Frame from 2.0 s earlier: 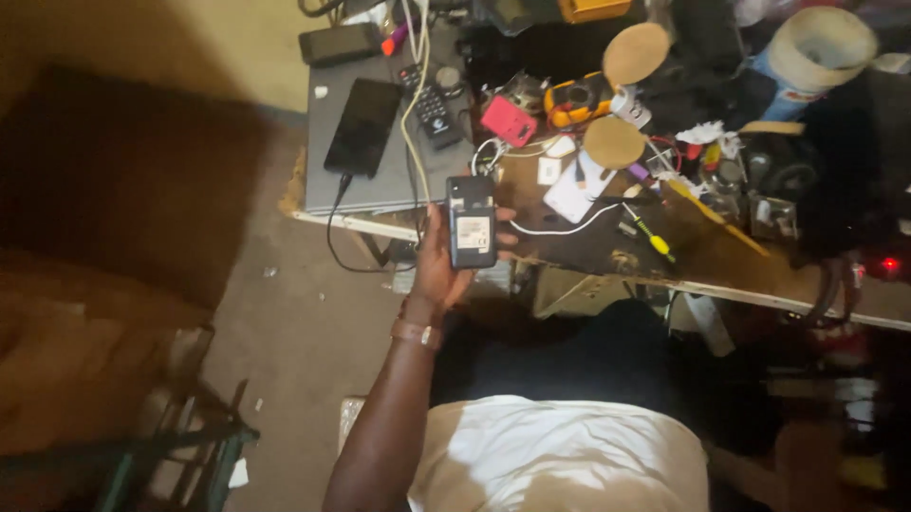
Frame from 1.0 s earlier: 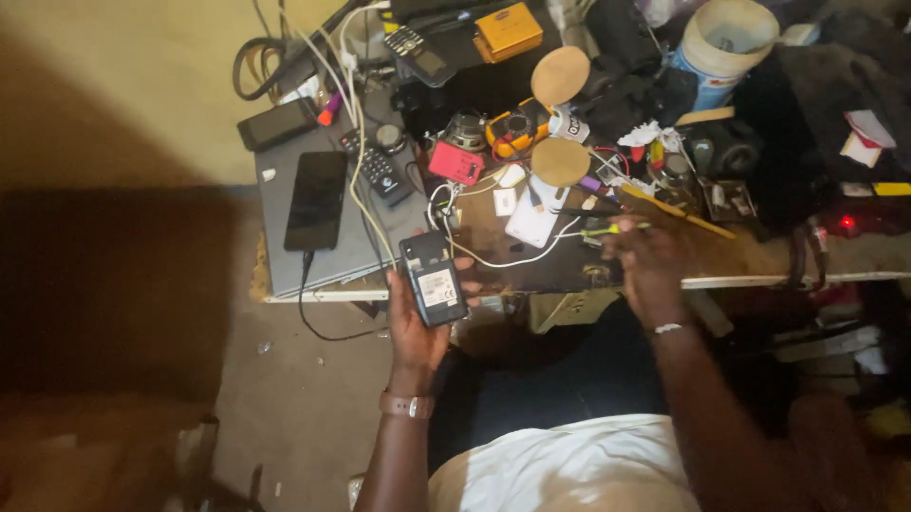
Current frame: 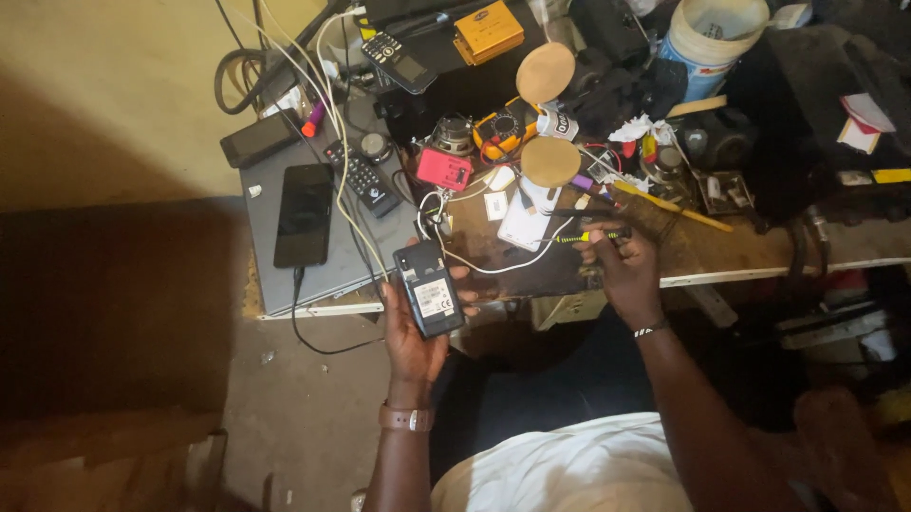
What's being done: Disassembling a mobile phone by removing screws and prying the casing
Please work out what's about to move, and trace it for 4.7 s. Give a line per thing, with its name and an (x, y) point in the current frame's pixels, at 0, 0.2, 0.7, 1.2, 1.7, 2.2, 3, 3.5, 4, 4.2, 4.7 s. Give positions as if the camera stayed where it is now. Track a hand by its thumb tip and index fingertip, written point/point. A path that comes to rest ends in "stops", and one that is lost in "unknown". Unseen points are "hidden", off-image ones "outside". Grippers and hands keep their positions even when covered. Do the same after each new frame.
black phone with exposed back and white label: (428, 289) (429, 290) (430, 290) (430, 290) (503, 261) (517, 246) (445, 300) (443, 295) (451, 309) (457, 317) (463, 333)
yellow and black screwdriver: (584, 236) (584, 237) (584, 236) (582, 234) (581, 230) (594, 232) (590, 241) (580, 242) (592, 237) (580, 258) (495, 302)
left hand: (382, 286)/(411, 244) (381, 286)/(411, 243) (383, 288)/(411, 244) (385, 287)/(416, 245) (502, 252)/(526, 246) (508, 228)/(543, 229) (410, 292)/(442, 260) (412, 287)/(446, 258) (416, 296)/(455, 266) (420, 296)/(445, 262) (425, 299)/(467, 278)
right hand: (592, 232)/(582, 231) (594, 231)/(583, 231) (594, 233)/(584, 231) (595, 229)/(583, 226) (595, 233)/(586, 223) (608, 230)/(597, 219) (606, 235)/(588, 235) (598, 233)/(580, 234) (606, 232)/(605, 223) (592, 254)/(603, 243) (501, 307)/(504, 290)

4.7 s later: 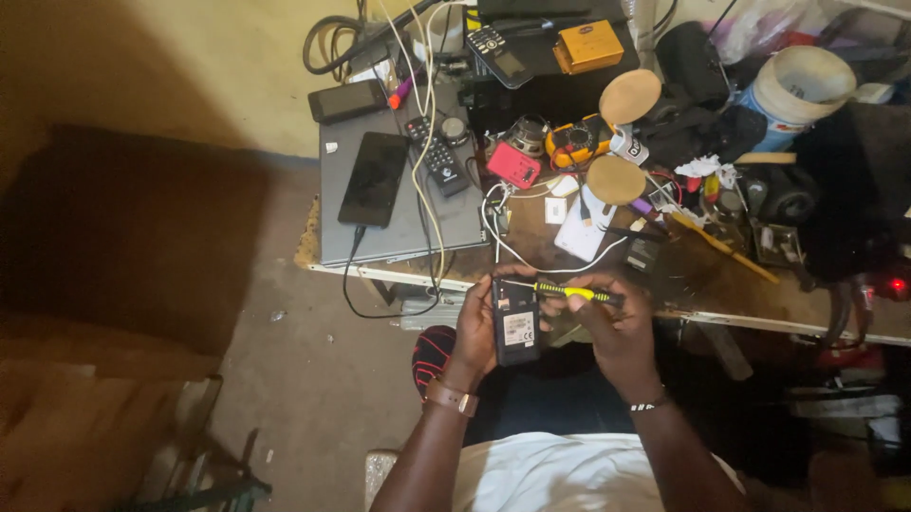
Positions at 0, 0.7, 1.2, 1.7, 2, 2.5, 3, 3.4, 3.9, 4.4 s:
yellow and black screwdriver: (567, 292) (561, 291) (559, 292) (556, 293) (557, 291) (552, 295) (554, 301) (551, 295) (547, 289) (546, 286)
left hand: (487, 279)/(530, 268) (489, 276)/(533, 273) (490, 277)/(530, 272) (489, 276)/(527, 273) (489, 275)/(526, 271) (492, 278)/(532, 263) (516, 286)/(531, 262) (515, 281)/(531, 265) (509, 276)/(520, 275) (508, 272)/(518, 272)
right hand: (571, 298)/(573, 284) (562, 299)/(561, 288) (555, 301)/(557, 290) (556, 303)/(558, 292) (555, 302)/(557, 290) (550, 296)/(552, 282) (562, 297)/(570, 298) (561, 291)/(552, 275) (553, 298)/(551, 248) (548, 285)/(548, 246)

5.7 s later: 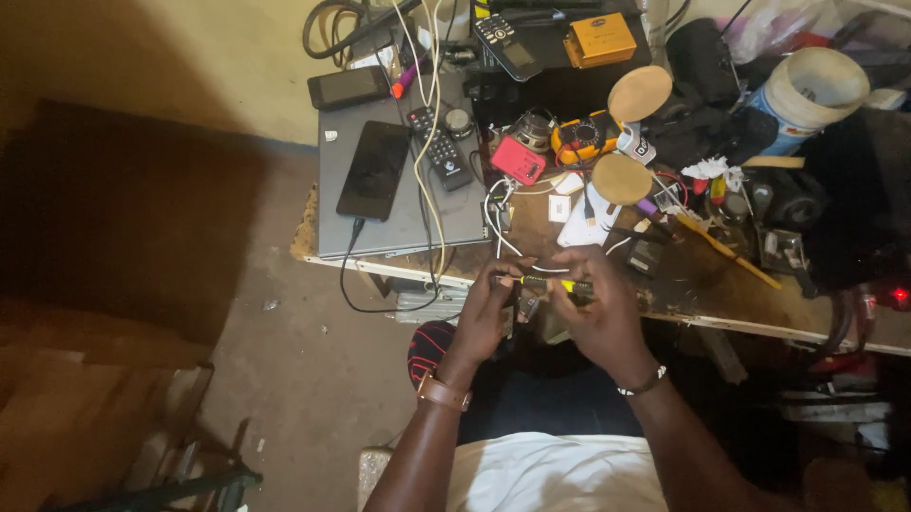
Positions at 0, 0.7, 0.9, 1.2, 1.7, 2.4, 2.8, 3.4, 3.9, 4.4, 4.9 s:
yellow and black screwdriver: (552, 284) (550, 284) (547, 281) (549, 282) (546, 279) (551, 281) (643, 261) (649, 255) (648, 253) (626, 279) (585, 297)
left hand: (510, 275)/(520, 272) (508, 275)/(519, 274) (508, 274)/(520, 274) (506, 272)/(518, 272) (507, 272)/(519, 268) (507, 274)/(520, 271) (509, 277)/(522, 263) (511, 276)/(524, 259) (511, 276)/(524, 259) (493, 277)/(531, 258) (471, 272)/(528, 255)
right hand: (553, 282)/(558, 256) (542, 282)/(550, 255) (547, 285)/(553, 257) (545, 282)/(558, 244) (542, 276)/(562, 259) (545, 272)/(561, 262) (655, 269)/(647, 254) (659, 260)/(651, 249) (656, 258)/(650, 245) (640, 281)/(642, 270) (581, 305)/(581, 285)

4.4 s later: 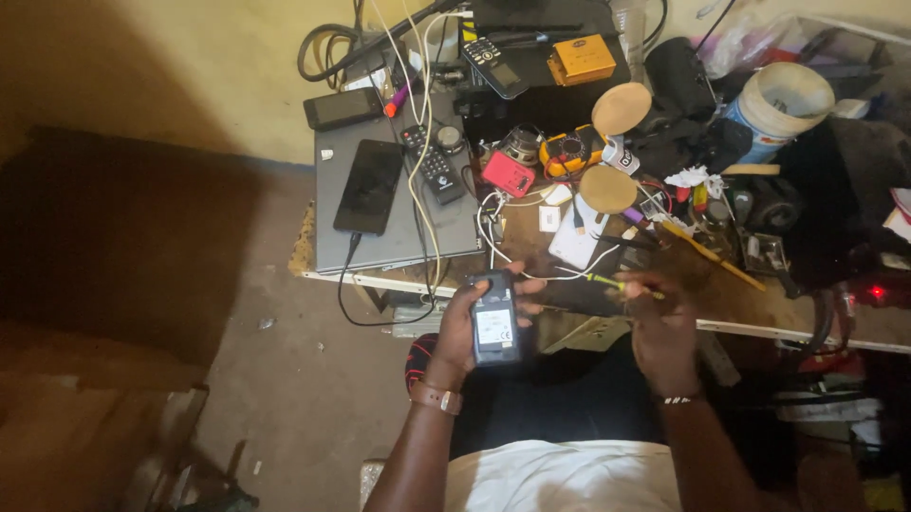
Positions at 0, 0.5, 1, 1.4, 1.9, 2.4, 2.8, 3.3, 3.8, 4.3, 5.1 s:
yellow and black screwdriver: (615, 283) (575, 301) (576, 303) (573, 302) (570, 303) (573, 301) (569, 301) (564, 302) (561, 297) (552, 289) (550, 280)
left hand: (486, 284)/(523, 266) (465, 281)/(519, 263) (466, 279)/(520, 265) (467, 280)/(521, 267) (473, 281)/(524, 267) (487, 286)/(519, 257) (507, 297)/(521, 257) (511, 298)/(522, 257) (517, 300)/(527, 267) (511, 298)/(521, 269) (508, 297)/(518, 267)
right hand: (628, 285)/(630, 273) (572, 309)/(571, 289) (573, 308)/(570, 291) (569, 306)/(566, 288) (570, 307)/(564, 288) (571, 304)/(565, 284) (571, 307)/(564, 288) (566, 307)/(560, 287) (560, 299)/(559, 288) (554, 289)/(554, 254) (558, 267)/(551, 250)

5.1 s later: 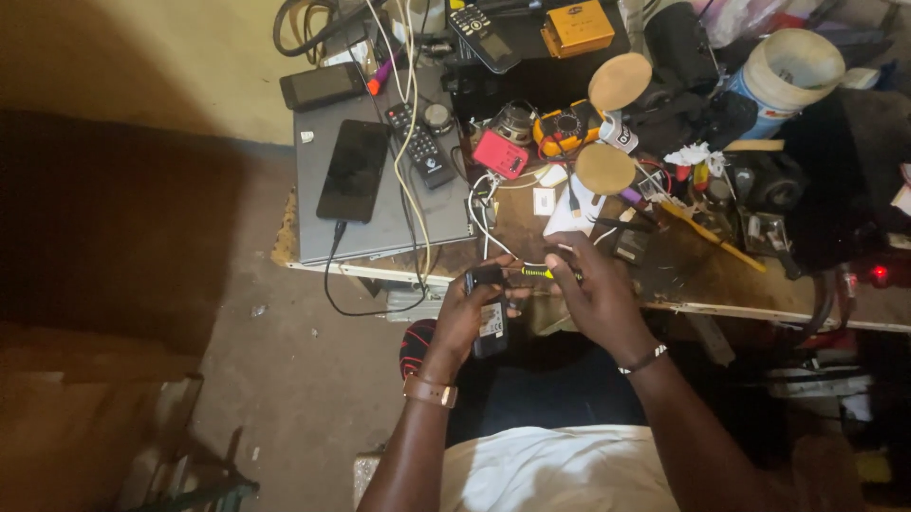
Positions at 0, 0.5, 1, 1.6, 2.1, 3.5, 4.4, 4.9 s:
black phone with exposed back and white label: (487, 311) (488, 311) (487, 310) (486, 311) (486, 312) (614, 244) (613, 251) (542, 245)
yellow and black screwdriver: (545, 272) (540, 269) (538, 265) (537, 264) (538, 269) (657, 253) (654, 260) (618, 264)
left hand: (501, 288)/(512, 256) (501, 289)/(512, 258) (500, 288)/(510, 259) (500, 290)/(510, 258) (500, 287)/(510, 257) (388, 186)/(333, 174) (499, 233)/(480, 212) (552, 220)/(540, 222)
right hand: (553, 259)/(546, 240) (545, 260)/(546, 246) (544, 271)/(535, 244) (538, 272)/(536, 242) (536, 278)/(535, 243) (629, 259)/(631, 248) (632, 260)/(631, 248) (617, 275)/(606, 252)

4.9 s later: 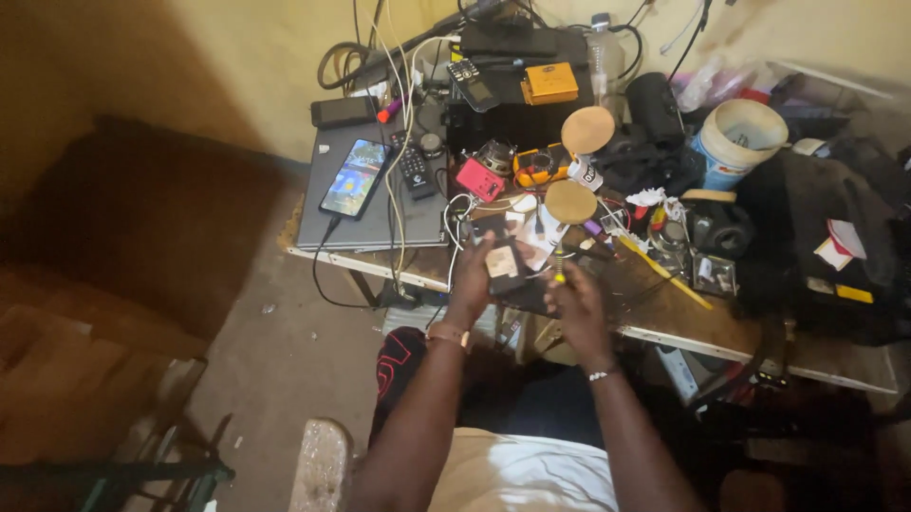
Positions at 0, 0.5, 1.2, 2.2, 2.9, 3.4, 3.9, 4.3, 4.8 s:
black phone with exposed back and white label: (497, 252) (480, 249) (479, 245) (476, 244) stops
yellow and black screwdriver: (559, 274) (595, 251) (581, 252) (585, 271) (516, 301) (513, 298) stops
left hand: (502, 229)/(501, 235) (459, 229)/(495, 243) (441, 220)/(498, 241) (455, 227)/(495, 237) stops
right hand: (556, 284)/(551, 265) (595, 255)/(598, 240) (590, 257)/(585, 247) (597, 270)/(591, 263) (515, 307)/(520, 292) (511, 303)/(517, 290) (510, 303)/(515, 291) (511, 303)/(514, 290) (505, 306)/(504, 292)

